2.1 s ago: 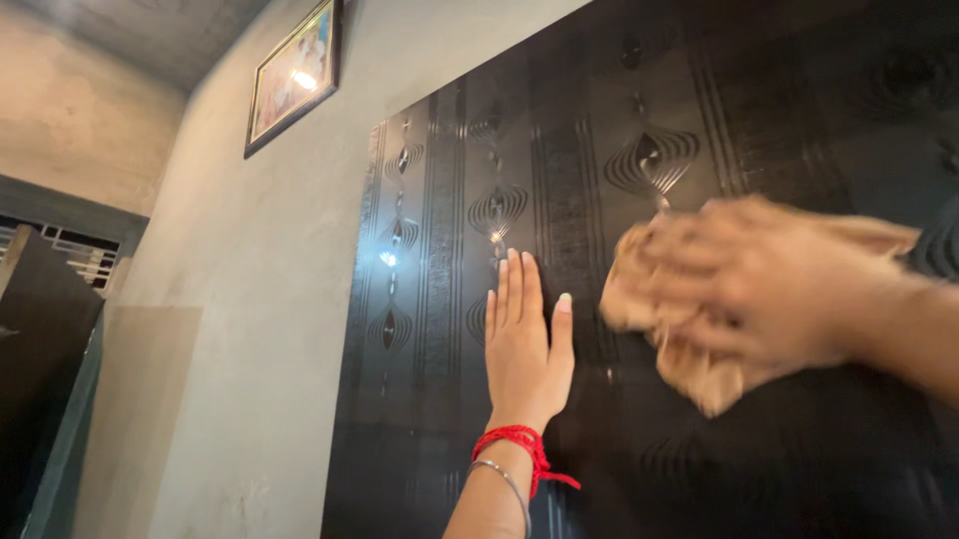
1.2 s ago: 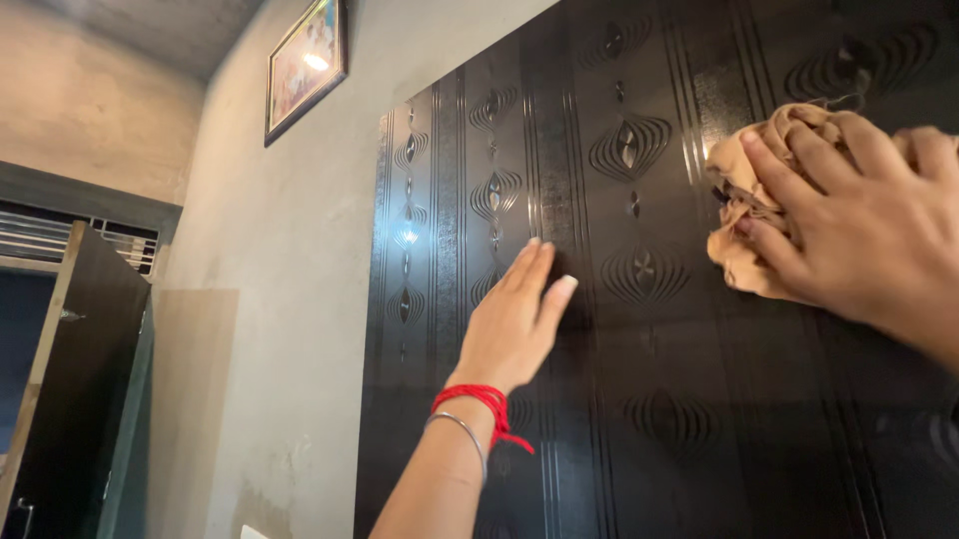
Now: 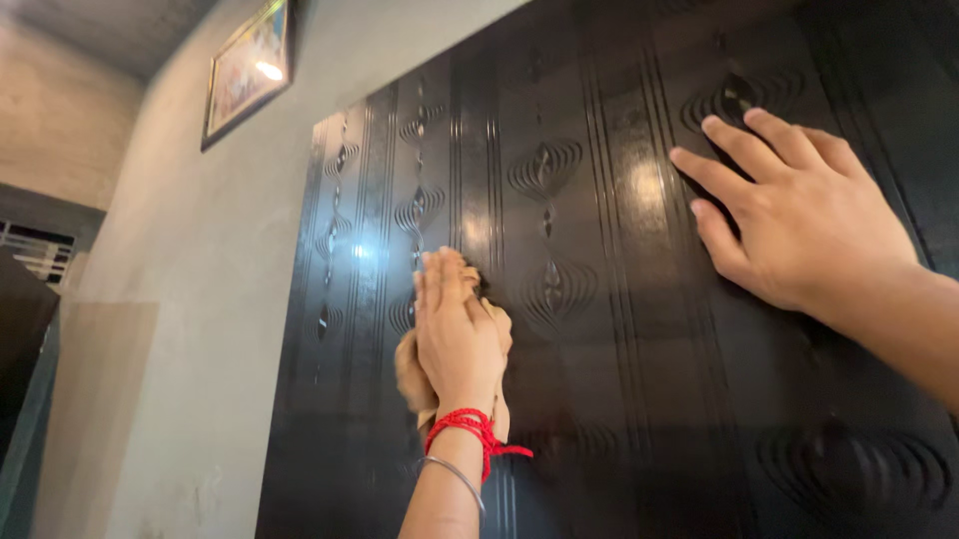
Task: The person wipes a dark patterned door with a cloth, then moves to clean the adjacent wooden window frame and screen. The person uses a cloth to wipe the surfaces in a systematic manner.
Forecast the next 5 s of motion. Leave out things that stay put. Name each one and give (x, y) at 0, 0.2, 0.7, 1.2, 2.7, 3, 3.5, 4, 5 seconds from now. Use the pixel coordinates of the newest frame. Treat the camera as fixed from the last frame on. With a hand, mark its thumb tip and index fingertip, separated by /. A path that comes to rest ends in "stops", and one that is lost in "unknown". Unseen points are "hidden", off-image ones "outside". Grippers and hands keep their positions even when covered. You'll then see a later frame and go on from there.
tan cloth: (457, 352) (483, 390) (439, 367) (507, 427) (418, 393) (497, 380) (385, 411) (528, 463) (509, 511)
left hand: (487, 298)/(459, 248) (531, 301)/(493, 263) (471, 278)/(451, 248) (538, 335)/(486, 304) (435, 325)/(393, 304) (547, 331)/(520, 297) (419, 343)/(396, 315) (571, 428)/(524, 373) (560, 422)/(505, 384)
right hand: (704, 208)/(691, 145) (657, 234)/(646, 171) (650, 259)/(628, 202) (640, 271)/(629, 204) (622, 275)/(613, 204) (581, 288)/(572, 225) (578, 314)/(561, 252) (568, 329)/(538, 267) (680, 334)/(645, 275)

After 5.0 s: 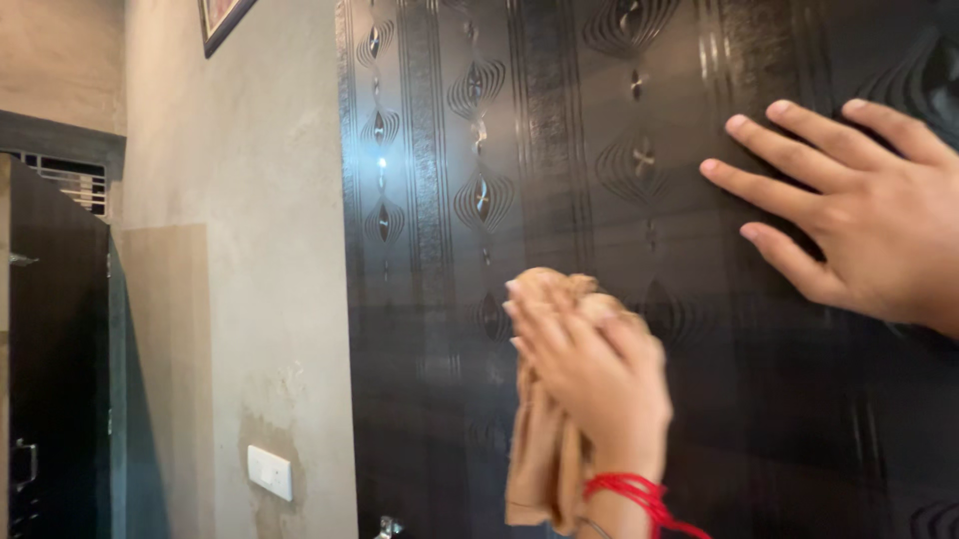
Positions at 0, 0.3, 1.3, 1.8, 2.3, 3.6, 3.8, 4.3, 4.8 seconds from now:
tan cloth: (557, 389) (559, 341) (659, 400) (784, 419) (834, 512) (880, 383) (800, 495) outside outside
left hand: (609, 314)/(554, 278) (620, 330)/(598, 278) (658, 340)/(596, 288) (718, 389)/(636, 315) (660, 455)/(596, 381) (648, 516)/(616, 437) (649, 521)/(621, 440) (673, 528)/(619, 443) outside/(631, 459)
right hand: (751, 224)/(717, 158) (767, 237)/(729, 169) (728, 446)/(687, 358) (830, 438)/(754, 327) outside/(790, 447) (881, 413)/(823, 334) outside/(714, 461) outside outside

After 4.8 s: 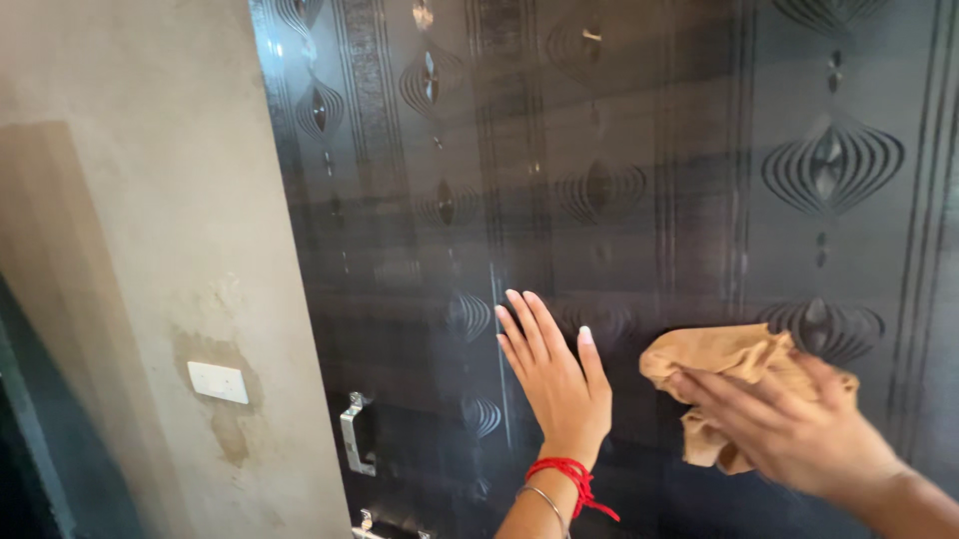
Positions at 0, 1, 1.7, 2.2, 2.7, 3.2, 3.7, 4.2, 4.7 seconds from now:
tan cloth: (737, 382) (849, 365) (882, 363) outside outside outside outside outside outside
left hand: (586, 331)/(528, 293) (630, 331)/(580, 285) (660, 336)/(643, 276) (668, 322)/(629, 269) (716, 341)/(674, 280) (727, 348)/(692, 283) (698, 381)/(689, 319) (734, 404)/(708, 341) outside
right hand: (744, 430)/(688, 375) (834, 427)/(793, 366) (847, 406)/(834, 355) (928, 389)/outside outside (897, 421)/(948, 383) outside outside outside

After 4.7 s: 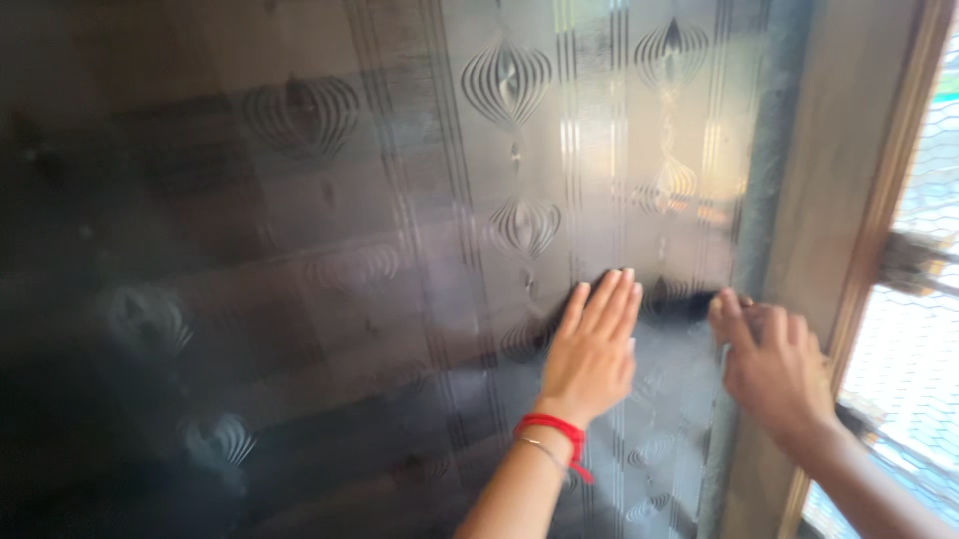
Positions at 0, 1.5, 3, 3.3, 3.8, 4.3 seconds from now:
tan cloth: (754, 317) (851, 254) (854, 157) (831, 212) (852, 141) (875, 96)
left hand: (631, 346)/(635, 286) (775, 255)/(781, 204) (748, 254)/(767, 206) (752, 262)/(771, 202) (760, 252)/(768, 189) (770, 179)/(784, 123)
right hand: (740, 352)/(724, 295) (811, 286)/(799, 253) (846, 186)/(838, 162) (833, 228)/(812, 209) (853, 157)/(841, 134) (853, 141)/(839, 114)

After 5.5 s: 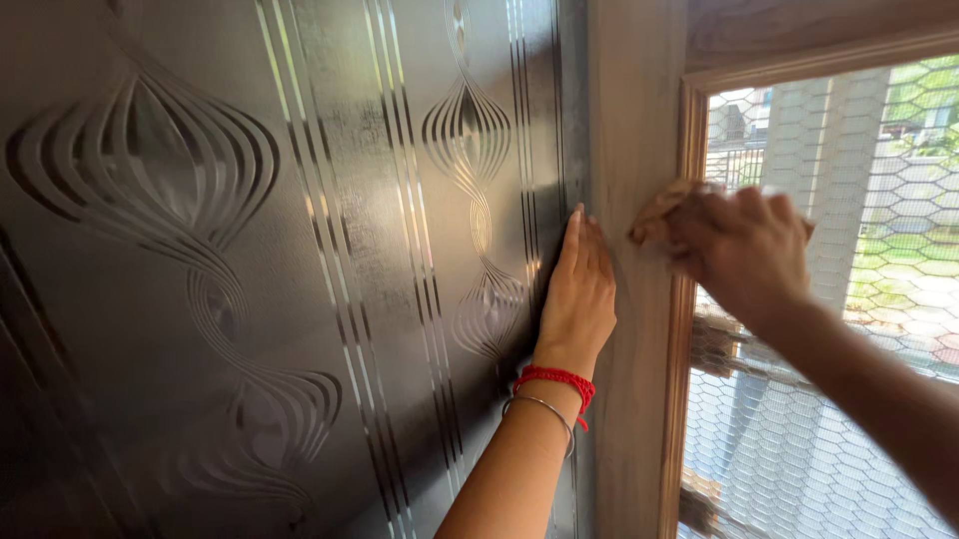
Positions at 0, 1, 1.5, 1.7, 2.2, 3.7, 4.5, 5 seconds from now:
tan cloth: (682, 217) (656, 186) (643, 108) (639, 45) (628, 32) (622, 91) (620, 153) (584, 5)
left hand: (608, 278)/(597, 224) (609, 281)/(599, 224) (621, 197)/(610, 126) (618, 142)/(607, 65) (604, 121)/(590, 44) (592, 161)/(580, 98) (586, 152)/(566, 89) (556, 91)/(543, 28)
right hand: (668, 266)/(682, 237) (673, 219)/(650, 203) (652, 146)/(642, 94) (648, 58)/(642, 35) (626, 80)/(620, 25) (650, 101)/(649, 82) (637, 174)/(632, 159) (595, 29)/outside

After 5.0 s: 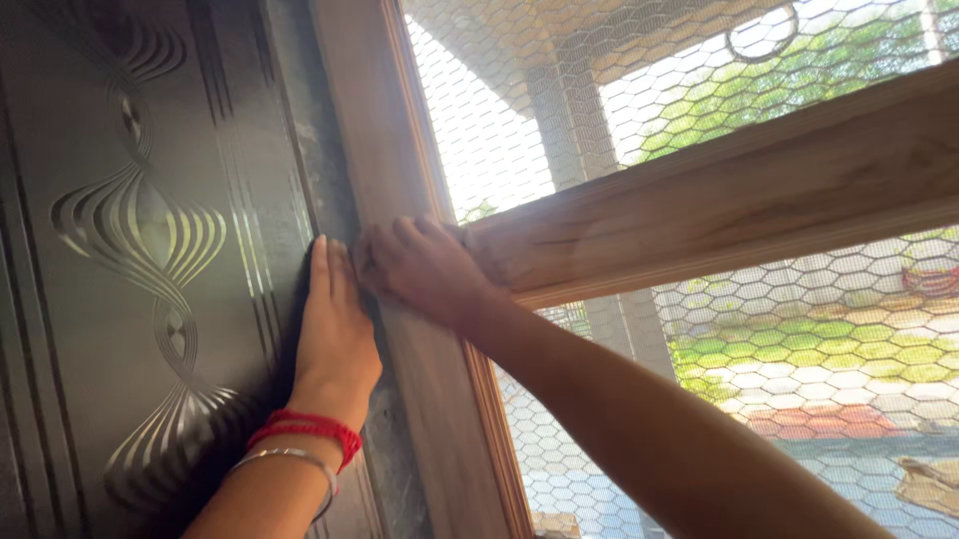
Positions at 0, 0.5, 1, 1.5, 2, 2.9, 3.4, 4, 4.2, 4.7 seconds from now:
tan cloth: (382, 262) (373, 261) (375, 271) (362, 176) (454, 287) (467, 335) (357, 202) (436, 247) (415, 242) (390, 259)
left hand: (368, 335)/(348, 282) (364, 320)/(345, 268) (361, 320)/(339, 259) (358, 312)/(332, 237) (361, 319)/(339, 240) (366, 296)/(335, 235) (365, 298)/(338, 241) (371, 314)/(341, 249) (368, 306)/(336, 236) (367, 306)/(334, 235)
right hand: (395, 279)/(382, 248) (388, 265)/(379, 241) (391, 289)/(387, 272) (361, 195)/(364, 178) (390, 313)/(371, 279) (398, 359)/(384, 333) (365, 212)/(360, 186) (457, 263)/(446, 212) (439, 252)/(421, 212) (399, 299)/(371, 267)

